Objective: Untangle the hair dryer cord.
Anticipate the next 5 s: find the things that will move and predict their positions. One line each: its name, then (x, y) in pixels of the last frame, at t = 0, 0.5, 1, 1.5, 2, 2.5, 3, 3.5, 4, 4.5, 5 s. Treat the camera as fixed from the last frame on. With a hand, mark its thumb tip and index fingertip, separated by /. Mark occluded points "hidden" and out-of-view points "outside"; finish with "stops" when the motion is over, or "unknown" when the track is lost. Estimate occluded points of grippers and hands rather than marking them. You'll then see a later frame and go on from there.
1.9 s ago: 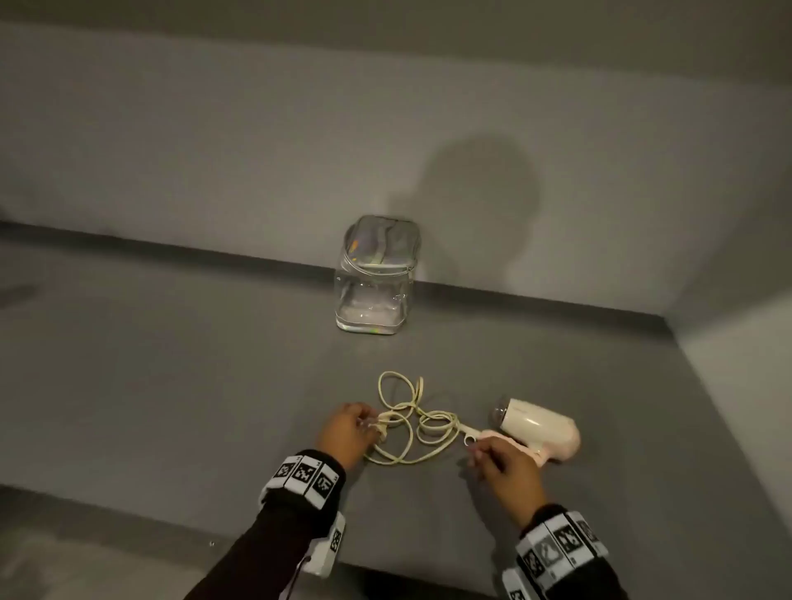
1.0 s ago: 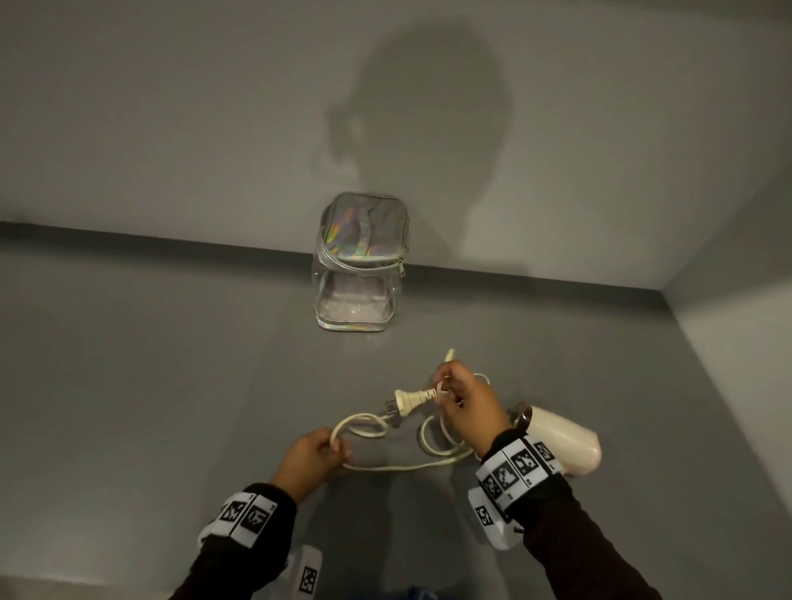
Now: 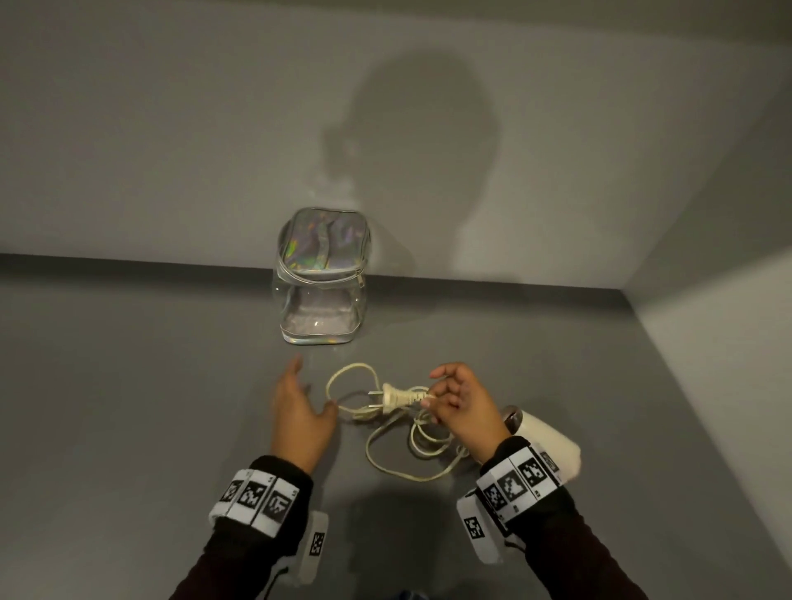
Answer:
pink and white hair dryer: (548, 443) (548, 443) (548, 443) (548, 443) (548, 443) (548, 443) (548, 443) (548, 443) (548, 443) (520, 385) (475, 417)
cream power cord with plug: (402, 427) (425, 414) (416, 406) (411, 405) (405, 402) (393, 422) (415, 435) (418, 422) (421, 397) (429, 302) (538, 295)
left hand: (336, 401)/(308, 358) (404, 397)/(416, 389) (396, 401)/(412, 411) (440, 416)/(447, 414) (303, 350)/(315, 363) (329, 387)/(311, 354) (447, 394)/(436, 399) (409, 400)/(418, 409) (388, 424)/(375, 418) (359, 329)/(349, 315) (477, 398)/(495, 373)
right hand: (420, 403)/(430, 379) (452, 419)/(446, 404) (439, 404)/(435, 387) (427, 407)/(420, 370) (488, 384)/(496, 358) (465, 370)/(463, 376) (440, 463)/(432, 452) (434, 418)/(455, 402) (487, 399)/(475, 401) (591, 285)/(614, 274) (522, 309)/(533, 290)

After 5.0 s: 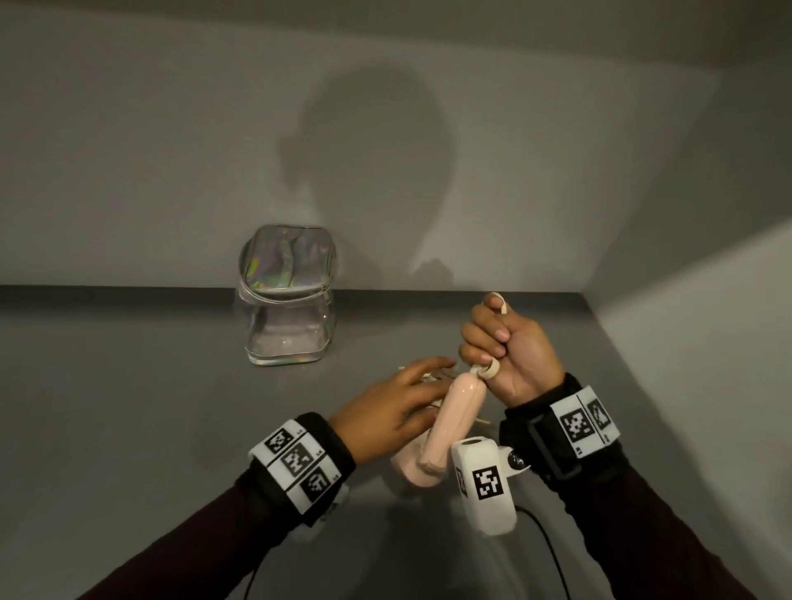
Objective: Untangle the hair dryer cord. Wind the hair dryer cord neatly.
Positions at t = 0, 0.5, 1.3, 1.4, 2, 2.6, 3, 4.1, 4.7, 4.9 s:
pink and white hair dryer: (443, 435) (441, 480) (487, 418) (490, 413) (429, 475) (455, 447) (434, 481) (425, 474) (442, 472) (446, 469)
cream power cord with plug: (499, 309) (434, 382) (344, 387) (336, 396) (233, 417) (423, 426) (426, 374) (430, 396) (391, 321) (384, 341)
left hand: (446, 413)/(463, 386) (378, 395)/(371, 415) (119, 471)/(106, 478) (81, 487)/(83, 482) (411, 370)/(407, 312) (406, 434)/(420, 427) (434, 382)/(402, 358) (421, 415)/(402, 414) (240, 303)/(213, 329) (214, 363)/(213, 379)
right hand: (484, 324)/(493, 303) (508, 338)/(516, 301) (582, 308)/(580, 305) (581, 311)/(582, 302) (456, 330)/(427, 333) (510, 333)/(488, 318) (437, 359)/(429, 386) (426, 353)/(414, 371) (504, 345)/(500, 366) (485, 344)/(478, 358)

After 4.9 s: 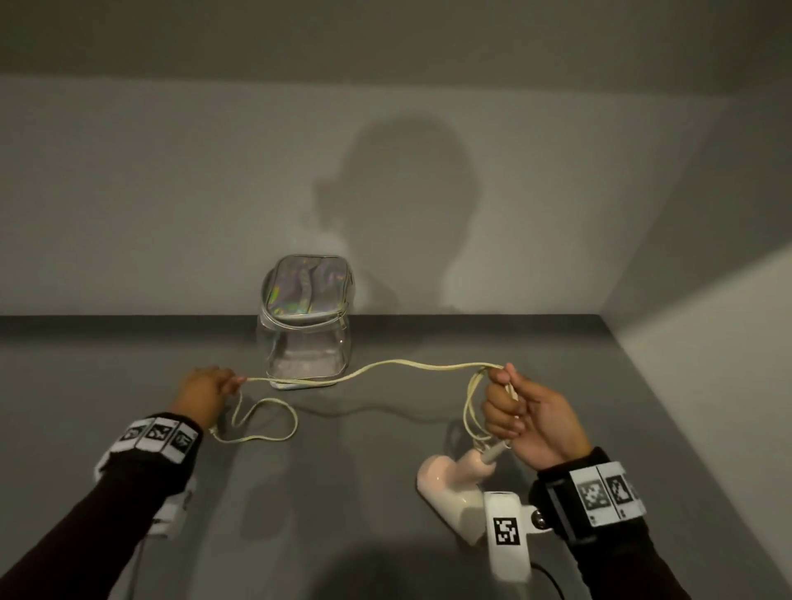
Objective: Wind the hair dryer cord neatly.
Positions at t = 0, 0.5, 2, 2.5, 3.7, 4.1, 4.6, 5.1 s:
pink and white hair dryer: (453, 490) (439, 494) (425, 510) (433, 495) (440, 502) (433, 502) (426, 508) (426, 509)
cream power cord with plug: (396, 364) (447, 412) (432, 413) (451, 407) (453, 418) (453, 409) (429, 408) (438, 421)
left hand: (237, 386)/(235, 402) (430, 409)/(425, 422) (429, 403)/(444, 380) (418, 400)/(434, 384) (352, 357)/(364, 354) (410, 479)/(405, 481) (439, 430)/(405, 414) (386, 387)/(391, 405)
right hand: (493, 366)/(485, 379) (462, 369)/(455, 385) (445, 379)/(439, 401) (477, 372)/(468, 393) (468, 382)/(465, 406) (470, 371)/(458, 391) (422, 382)/(408, 412) (450, 379)/(453, 416)

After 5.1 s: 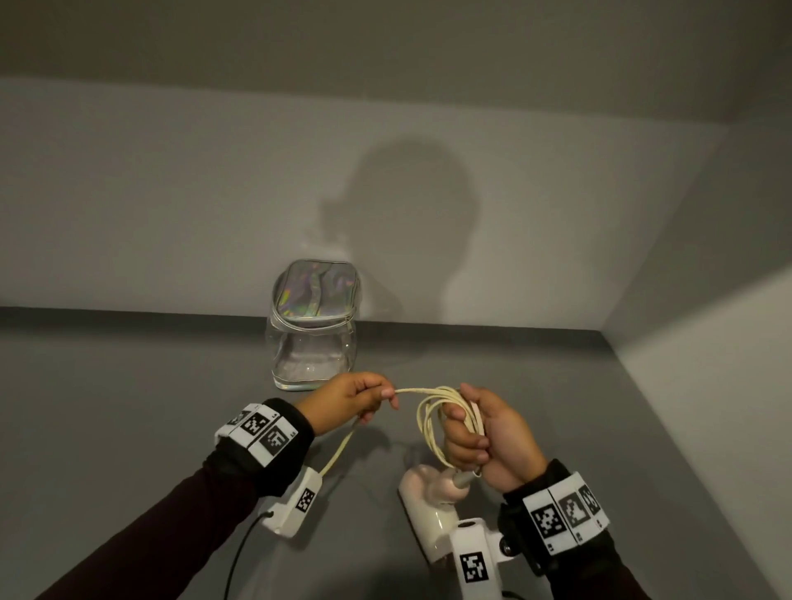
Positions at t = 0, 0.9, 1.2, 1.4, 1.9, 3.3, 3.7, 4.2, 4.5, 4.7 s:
pink and white hair dryer: (429, 506) (421, 507) (428, 524) (429, 516) (432, 498) (436, 501) (437, 494) (428, 485) (443, 477) (444, 470)
cream power cord with plug: (443, 423) (439, 421) (412, 442) (427, 433) (450, 392) (429, 427) (440, 421) (426, 404) (432, 399) (428, 393)
left hand: (393, 389)/(398, 406) (424, 439)/(413, 443) (421, 403)/(404, 402) (395, 387)/(399, 396) (427, 499)/(444, 480) (453, 351)/(459, 416) (454, 367)/(440, 394) (413, 347)/(415, 380) (420, 344)/(420, 374) (418, 343)/(411, 374)
right hand: (456, 382)/(458, 417) (440, 384)/(423, 401) (422, 391)/(416, 427) (450, 381)/(447, 425) (473, 353)/(456, 379) (444, 370)/(443, 375) (466, 361)/(455, 374) (489, 383)/(475, 380) (447, 393)/(429, 377) (447, 385)/(431, 393)

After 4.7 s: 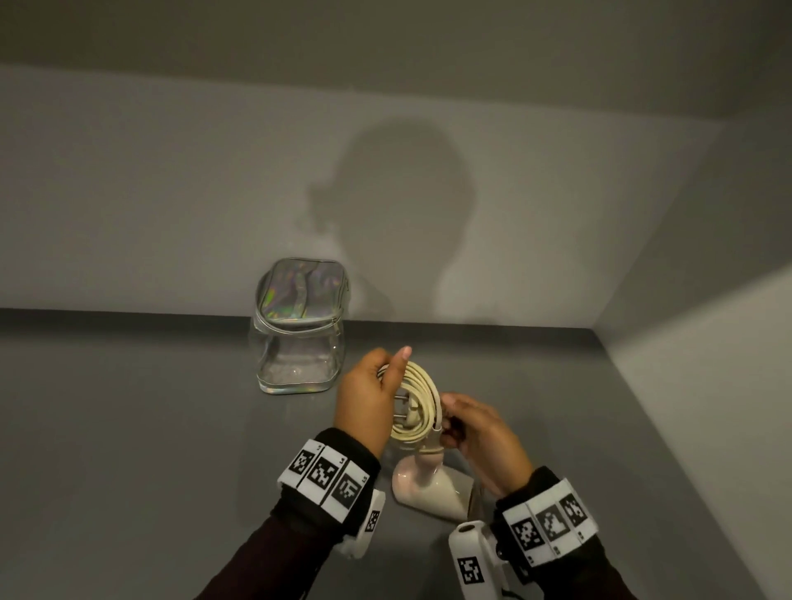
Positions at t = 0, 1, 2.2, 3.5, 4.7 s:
pink and white hair dryer: (432, 485) (418, 485) (404, 483) (399, 475) (327, 481)
cream power cord with plug: (416, 403) (433, 404) (445, 405) (429, 408) (439, 510)
left hand: (405, 349)/(398, 383) (426, 370)/(439, 356) (448, 391)/(448, 391) (414, 379)/(431, 369) (435, 475)/(439, 479)
right hand: (436, 394)/(419, 403) (433, 406)/(419, 388) (469, 372)/(438, 386) (425, 398)/(441, 371) (502, 473)/(496, 478)

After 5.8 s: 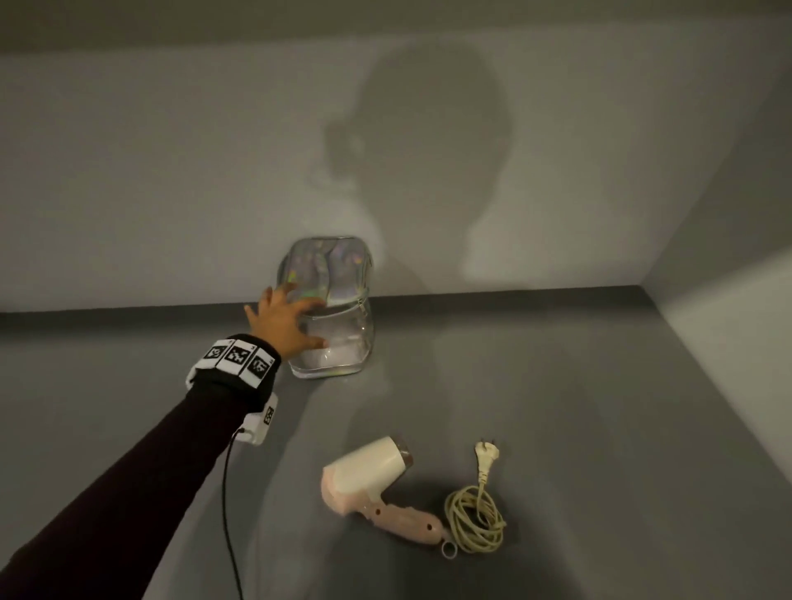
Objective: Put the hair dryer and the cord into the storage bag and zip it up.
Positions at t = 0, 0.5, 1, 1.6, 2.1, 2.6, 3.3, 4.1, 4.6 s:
pink and white hair dryer: (369, 485) (369, 485) (369, 485) (366, 492) (552, 189) (478, 341) (437, 349) (481, 428) (481, 428)
cream power cord with plug: (474, 516) (474, 516) (474, 516) (493, 489) (480, 360) hidden hidden (513, 461) (513, 461)
clear storage bag with iridescent lid: (327, 306) hidden hidden (445, 380) (449, 367) (455, 360) (468, 362) (476, 391) (465, 411)

